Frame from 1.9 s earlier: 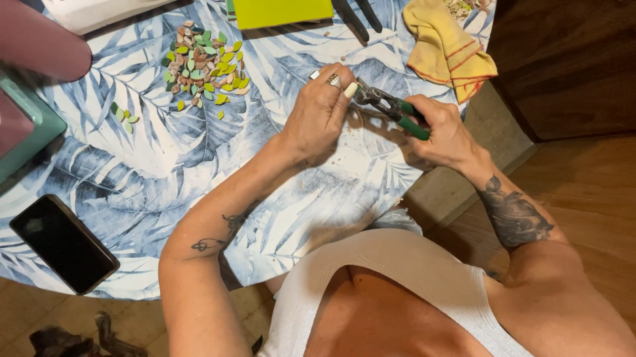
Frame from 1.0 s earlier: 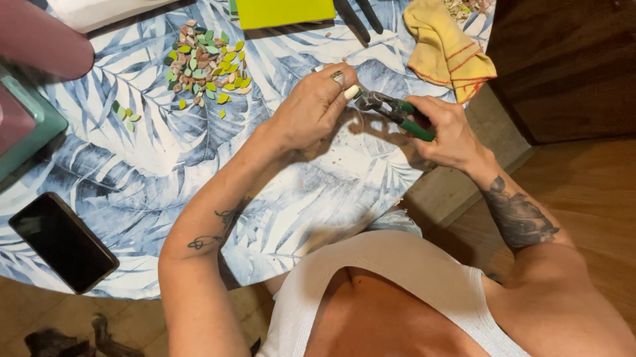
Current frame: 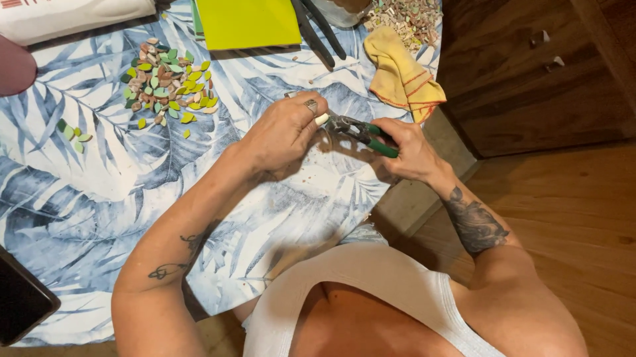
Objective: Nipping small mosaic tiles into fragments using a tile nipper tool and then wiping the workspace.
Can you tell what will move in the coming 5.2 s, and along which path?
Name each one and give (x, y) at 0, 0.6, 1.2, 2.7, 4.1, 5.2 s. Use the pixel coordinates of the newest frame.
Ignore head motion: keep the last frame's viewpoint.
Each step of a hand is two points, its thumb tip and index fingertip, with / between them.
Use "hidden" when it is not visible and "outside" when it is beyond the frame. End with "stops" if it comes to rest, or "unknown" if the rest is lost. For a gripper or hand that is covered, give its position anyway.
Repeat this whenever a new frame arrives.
left hand: (319, 118)/(324, 125) (321, 121)/(325, 129) (319, 124)/(319, 131) (322, 131)/(321, 136) (316, 123)/(317, 135) (324, 118)/(318, 140)
right hand: (375, 145)/(367, 132) (376, 148)/(367, 137) (372, 153)/(366, 128) (377, 152)/(368, 136) stops

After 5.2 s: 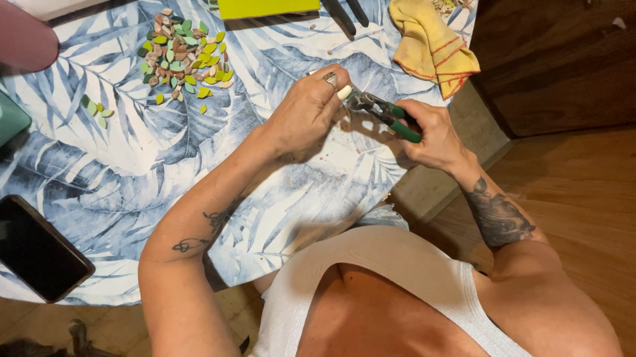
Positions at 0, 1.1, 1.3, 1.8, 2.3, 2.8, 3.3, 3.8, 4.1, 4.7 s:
green-handled tile nippers: (381, 110) (415, 97) (401, 109) (387, 118) (394, 94) (385, 106) (384, 107) (384, 108) (386, 105) (385, 102)
small green mosaic tile: (349, 97) (352, 90) (351, 88) (343, 86) (339, 85) (344, 97) (345, 102) (346, 97) stops
left hand: (342, 90)/(335, 115) (352, 86)/(347, 103) (350, 83)/(338, 106) (343, 74)/(338, 94) (334, 71)/(330, 85) (337, 88)/(331, 96) (334, 94)/(337, 94) (339, 85)/(331, 100) (341, 93)/(334, 102) (338, 88)/(335, 109)
right hand: (402, 132)/(390, 114) (378, 132)/(374, 110) (368, 130)/(367, 113) (367, 139)/(362, 117) (405, 123)/(397, 92) (408, 128)/(395, 93) (407, 130)/(395, 98) (408, 129)/(392, 106) (412, 127)/(395, 103) (411, 126)/(398, 95)

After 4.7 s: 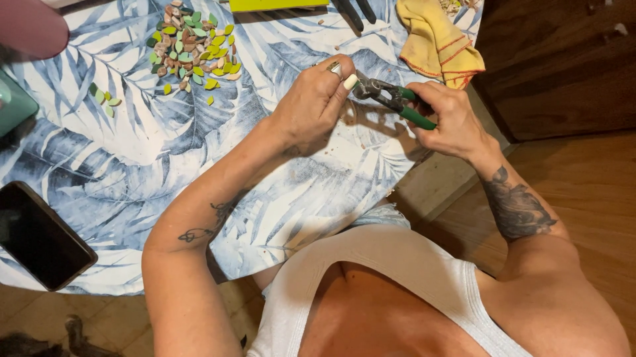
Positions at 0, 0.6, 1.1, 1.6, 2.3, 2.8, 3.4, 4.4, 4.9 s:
left hand: (347, 79)/(343, 100) (357, 80)/(346, 108) (339, 95)/(340, 101) (353, 81)/(350, 95) (344, 88)/(344, 109) (345, 93)/(346, 104) (343, 94)/(349, 106) (351, 86)/(351, 101) (350, 91)/(348, 107)
right hand: (416, 121)/(405, 90) (420, 120)/(406, 106) (417, 121)/(403, 96) (419, 124)/(405, 102) (418, 126)/(403, 105) (420, 125)/(411, 118) (416, 124)/(403, 97) (414, 126)/(405, 105) (421, 123)/(411, 112)

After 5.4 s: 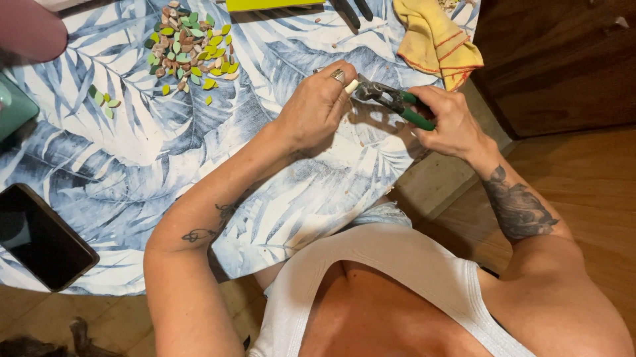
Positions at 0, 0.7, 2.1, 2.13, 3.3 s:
green-handled tile nippers: (392, 100) (390, 98) (387, 101) (387, 102) (396, 69)
small green mosaic tile: (357, 90) (355, 89) (357, 85) (357, 85) (353, 64)
left hand: (351, 84)/(347, 97) (349, 84)/(347, 100) (347, 78)/(346, 93) (347, 78)/(345, 93) (353, 86)/(355, 83)
right hand: (416, 123)/(405, 94) (417, 121)/(404, 96) (410, 130)/(398, 98) (410, 130)/(398, 98) (383, 108)/(377, 95)

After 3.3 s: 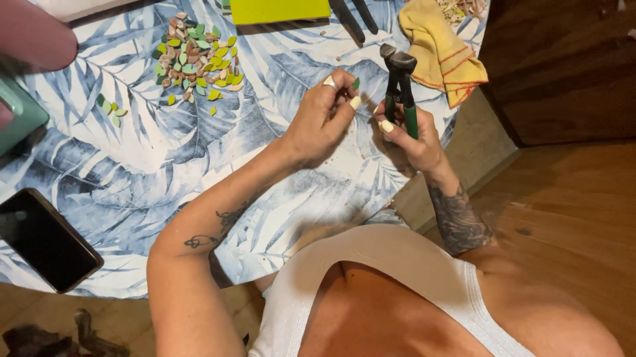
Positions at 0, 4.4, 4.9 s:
green-handled tile nippers: (399, 85) hidden (29, 169)
small green mosaic tile: (356, 83) (254, 60) hidden
yellow cloth with red stitching: (442, 55) (302, 83) (321, 73)
right hand: (385, 123)/(379, 110) (284, 107)/(282, 74) (310, 75)/(313, 47)

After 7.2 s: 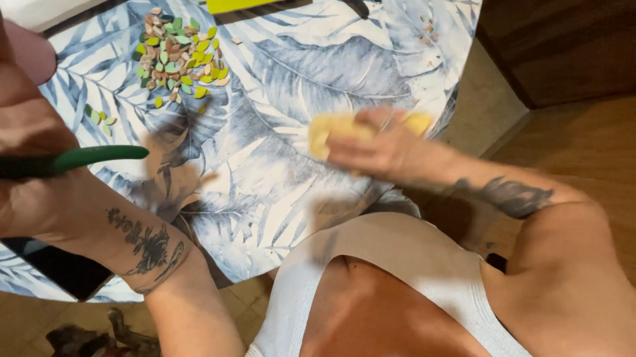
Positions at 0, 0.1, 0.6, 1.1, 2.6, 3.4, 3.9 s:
green-handled tile nippers: (45, 165) (47, 163) (38, 60) (68, 39) (78, 35) (98, 3) (89, 8)
yellow cloth with red stitching: (353, 134) (349, 156) (411, 21) (396, 19) (388, 40) (393, 107) outside
left hand: outside outside (26, 81)/outside (75, 61)/outside (110, 57)/outside (147, 28)/outside (154, 33)/outside
right hand: (363, 137)/(335, 137) (345, 185)/(327, 175) (411, 32)/(389, 30) (404, 16)/(381, 14) (389, 52)/(371, 34) (392, 132)/(374, 123) (431, 9)/outside

